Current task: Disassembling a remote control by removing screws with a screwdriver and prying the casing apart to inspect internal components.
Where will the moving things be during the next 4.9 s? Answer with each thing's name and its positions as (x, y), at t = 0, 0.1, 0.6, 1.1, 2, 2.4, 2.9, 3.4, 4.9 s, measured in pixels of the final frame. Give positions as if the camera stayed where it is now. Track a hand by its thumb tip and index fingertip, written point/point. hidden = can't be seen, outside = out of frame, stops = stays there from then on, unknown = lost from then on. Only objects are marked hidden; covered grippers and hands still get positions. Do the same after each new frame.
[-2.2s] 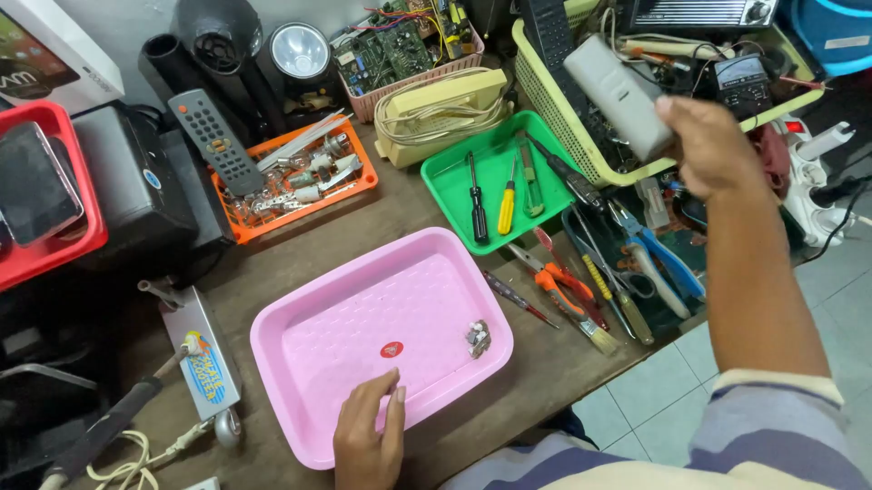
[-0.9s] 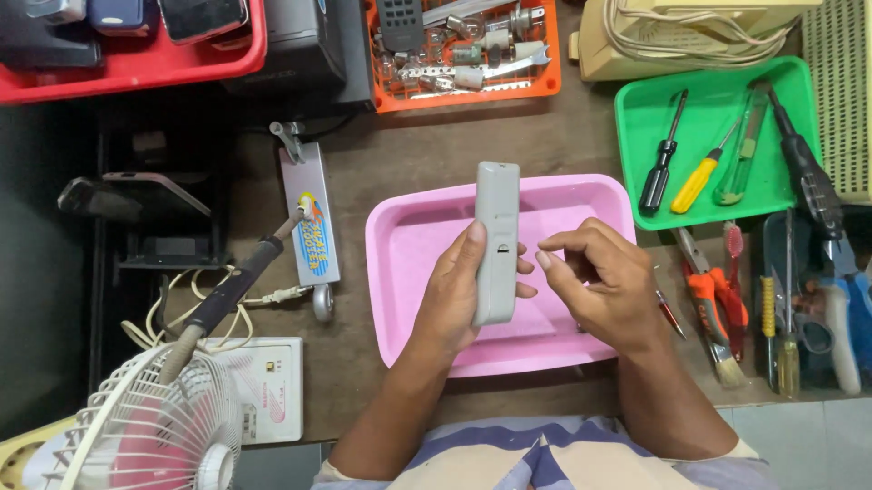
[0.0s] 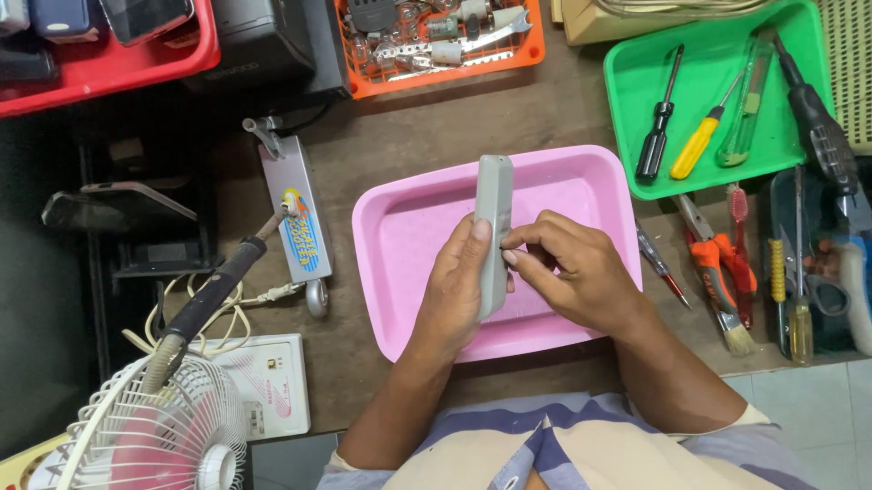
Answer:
grey remote control: (493, 234) (497, 234) (506, 238) (514, 241) (508, 238) (484, 230) (473, 248) (440, 253) (474, 260)
grey battery cover: (500, 274) (500, 275) (503, 279) hidden hidden (507, 290) (508, 326) (527, 282) (528, 244)
small black battery: hidden hidden hidden hidden hidden hidden (477, 285) (454, 288) (482, 299)
left hand: (482, 225)/(513, 221) (487, 227)/(515, 219) (497, 231)/(525, 222) (506, 235)/(535, 226) (496, 225)/(520, 215) (469, 212)/(506, 228) (456, 230)/(495, 241) (422, 240)/(457, 237) (449, 248)/(493, 247)
right hand: (511, 251)/(502, 242) (511, 255)/(504, 249) (515, 261)/(517, 257) (523, 267)/(522, 264) (519, 262)/(520, 258) (532, 276)/(540, 272) (536, 318)/(538, 318) (557, 281)/(568, 281) (543, 303)/(535, 290)

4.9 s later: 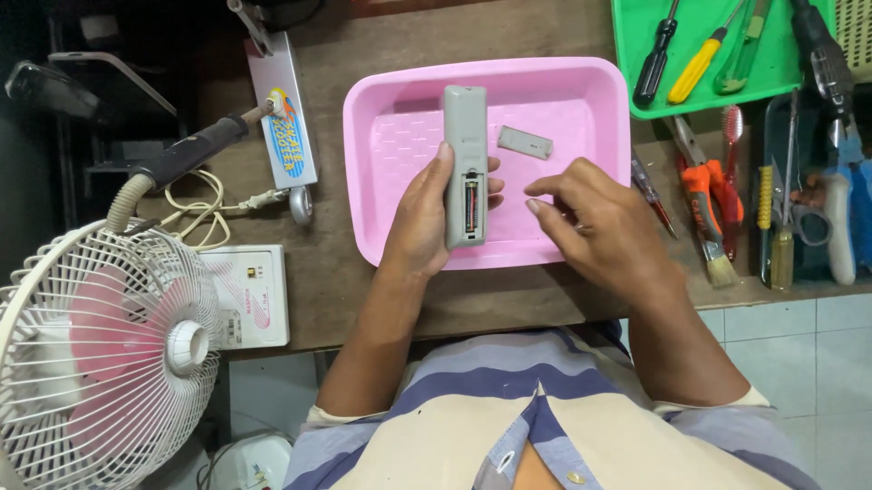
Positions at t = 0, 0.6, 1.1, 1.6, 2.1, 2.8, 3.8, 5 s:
grey remote control: (466, 165) (479, 169) (479, 171) (480, 173) (474, 170) (469, 167) (470, 171) (418, 106)
small black battery: (471, 207) (482, 215) (482, 216) (482, 219) (477, 214) (477, 205) (481, 206) (432, 155)
left hand: (442, 148)/(486, 154) (460, 156)/(498, 160) (464, 157)/(504, 161) (462, 156)/(505, 163) (456, 163)/(493, 165) (453, 153)/(486, 152) (457, 153)/(478, 157) (389, 91)/(442, 92)
right hand: (534, 204)/(526, 190) (499, 200)/(490, 190) (502, 199)/(490, 188) (499, 202)/(487, 193) (492, 219)/(489, 208) (483, 229)/(493, 225) (491, 226)/(499, 224) (763, 164)/(758, 163)

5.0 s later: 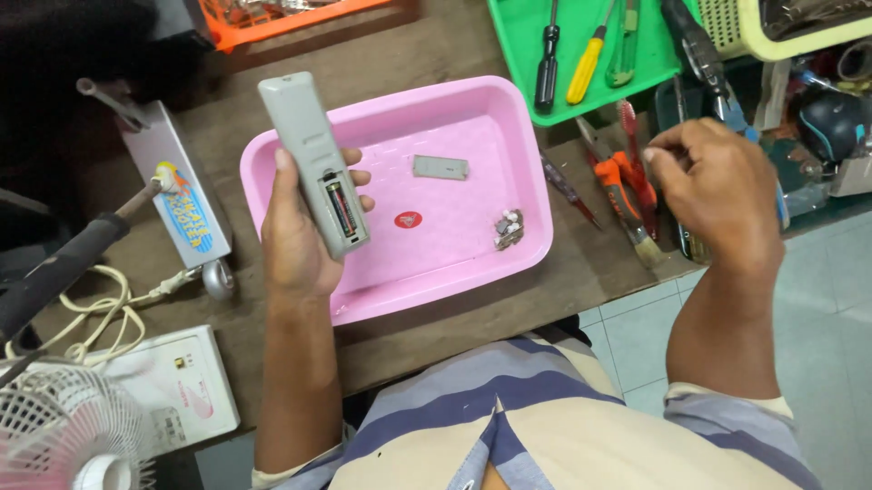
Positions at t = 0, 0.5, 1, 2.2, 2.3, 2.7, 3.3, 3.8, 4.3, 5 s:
grey remote control: (315, 163) (370, 168) (374, 169) (380, 173) (380, 174) (384, 174) (387, 175) (398, 179) (400, 182) (411, 189)
small black battery: (341, 208) (385, 211) (388, 215) (392, 223) (391, 224) (396, 223) (396, 226) (402, 234) (403, 238) (406, 247)
clear and red tester screwdriver: hidden (557, 175) (598, 238) (474, 257) (475, 257) (466, 285) (507, 238) (489, 244) (481, 239) (474, 142)
left hand: (277, 156)/(338, 143) (331, 151)/(394, 148) (338, 155)/(398, 155) (345, 164)/(395, 161) (348, 166)/(396, 160) (352, 166)/(398, 162) (353, 164)/(404, 166) (363, 168)/(413, 161) (369, 173)/(414, 158) (383, 179)/(430, 181)
right hand: (661, 154)/(657, 151) (566, 196)/(574, 179) (560, 242)/(603, 218) (452, 263)/(474, 243) (453, 262)/(475, 242) (434, 283)/(443, 272) (485, 236)/(506, 227) (457, 244)/(482, 231) (455, 239)/(468, 228) (463, 166)/(464, 152)

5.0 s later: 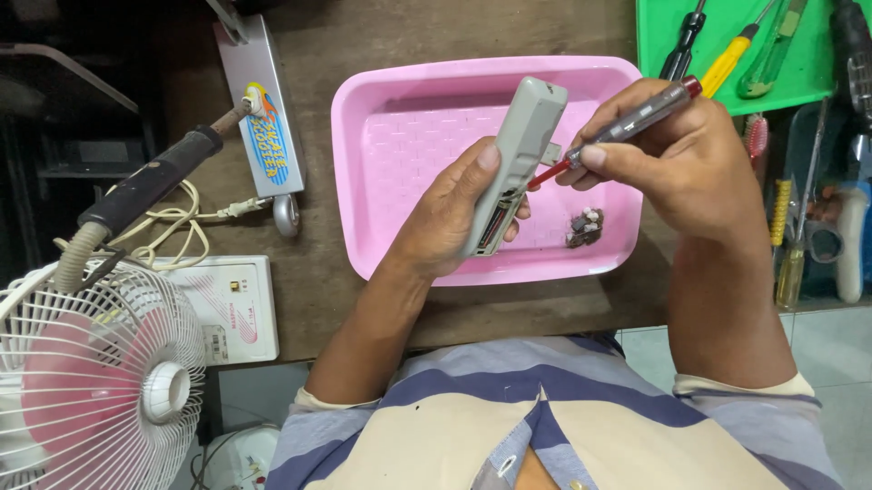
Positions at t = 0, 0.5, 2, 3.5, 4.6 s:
grey remote control: (516, 166) (515, 164) (511, 166) (481, 126) (475, 133)
small black battery: (495, 226) (492, 224) (492, 223) hidden (484, 177)
clear and red tester screwdriver: (616, 131) (606, 114) (627, 184) (589, 181) (590, 182)
left hand: (494, 150)/(534, 161) (493, 151)/(528, 159) (490, 150)/(530, 155) (481, 134)/(481, 105) (473, 141)/(479, 108)
right hand: (582, 153)/(586, 138) (574, 142)/(578, 123) (587, 200)/(592, 183) (560, 179)/(564, 166) (560, 176)/(570, 164)

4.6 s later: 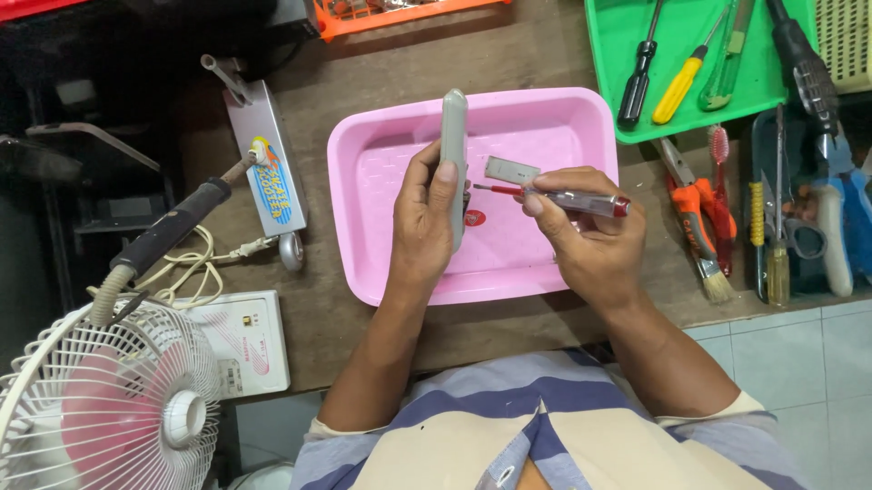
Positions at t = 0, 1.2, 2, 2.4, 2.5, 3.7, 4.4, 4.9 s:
grey remote control: (454, 163) (452, 164) (448, 167) (433, 162) (437, 160) (437, 151) (447, 148) (367, 146)
small black battery: (466, 201) (462, 208) (464, 212) (458, 202) (462, 201) (475, 183) (452, 186) (435, 189)
clear and red tester screwdriver: (560, 199) (553, 222) (560, 226) (608, 207) (586, 225) (552, 232) (542, 226) (571, 216)
left hand: (451, 171)/(457, 141) (447, 169)/(456, 144) (441, 165)/(455, 140) (423, 160)/(437, 137) (431, 161)/(437, 135) (444, 169)/(415, 123) (472, 180)/(428, 124) (352, 168)/(372, 128)
right hand: (532, 195)/(541, 184) (520, 218)/(522, 213) (529, 218)/(533, 216) (575, 197)/(581, 199) (552, 216)/(561, 214) (525, 223)/(528, 216) (515, 215)/(515, 208) (542, 211)/(551, 204)

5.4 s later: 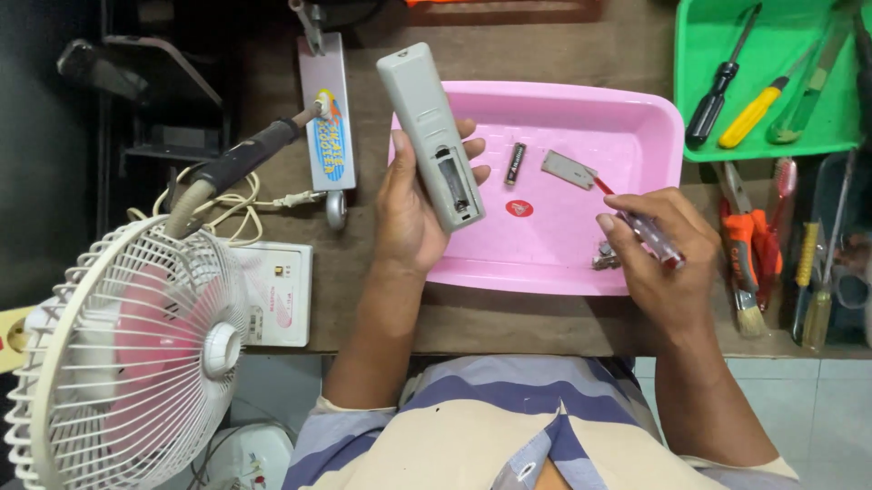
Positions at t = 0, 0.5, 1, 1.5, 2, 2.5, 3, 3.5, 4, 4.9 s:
grey remote control: (431, 136) (431, 143) (439, 148) (451, 152) (459, 157) (466, 158) (527, 172) (541, 188) (530, 198) (494, 215)
clear and red tester screwdriver: (639, 225) (525, 240) (559, 217) (617, 231) (675, 230) (682, 220) (691, 226) (696, 228) (696, 228) (676, 277)
left hand: (397, 137)/(445, 113) (396, 133)/(449, 124) (405, 133)/(458, 131) (413, 139)/(476, 135) (426, 141)/(486, 147) (448, 153)/(480, 143) (539, 211)/(507, 150) (546, 216)/(511, 162) (544, 223)/(477, 174) (510, 238)/(449, 195)
right hand: (606, 216)/(611, 203) (507, 244)/(510, 221) (540, 215)/(547, 196) (601, 226)/(607, 215) (652, 224)/(665, 212) (658, 217)/(672, 198) (667, 228)/(685, 208) (673, 230)/(690, 207) (671, 229)/(691, 210) (650, 290)/(672, 259)

